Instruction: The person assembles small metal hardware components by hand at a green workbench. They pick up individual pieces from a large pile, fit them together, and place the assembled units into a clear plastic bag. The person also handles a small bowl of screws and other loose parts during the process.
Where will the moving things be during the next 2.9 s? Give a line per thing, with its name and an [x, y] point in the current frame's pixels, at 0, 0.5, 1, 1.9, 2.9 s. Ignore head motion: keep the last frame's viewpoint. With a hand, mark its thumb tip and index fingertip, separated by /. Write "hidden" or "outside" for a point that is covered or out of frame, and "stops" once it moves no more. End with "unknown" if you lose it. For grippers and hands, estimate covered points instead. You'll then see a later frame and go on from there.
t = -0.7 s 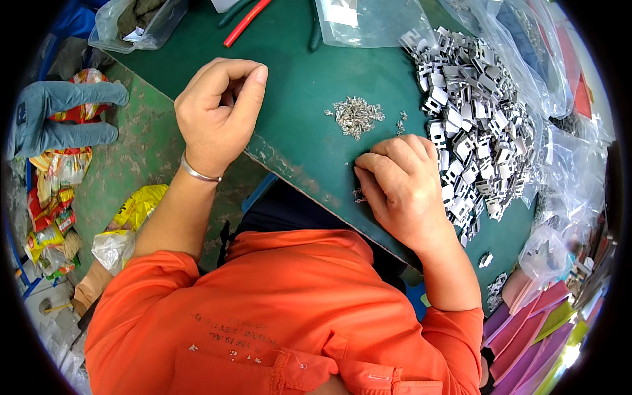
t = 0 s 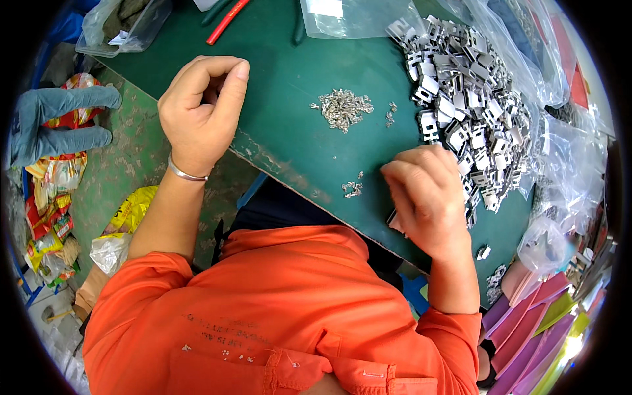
right hand: [396, 183]/[393, 169] [385, 189]/[378, 178] [403, 140]/[393, 120] [381, 175]/[368, 155] [398, 172]/[401, 163]

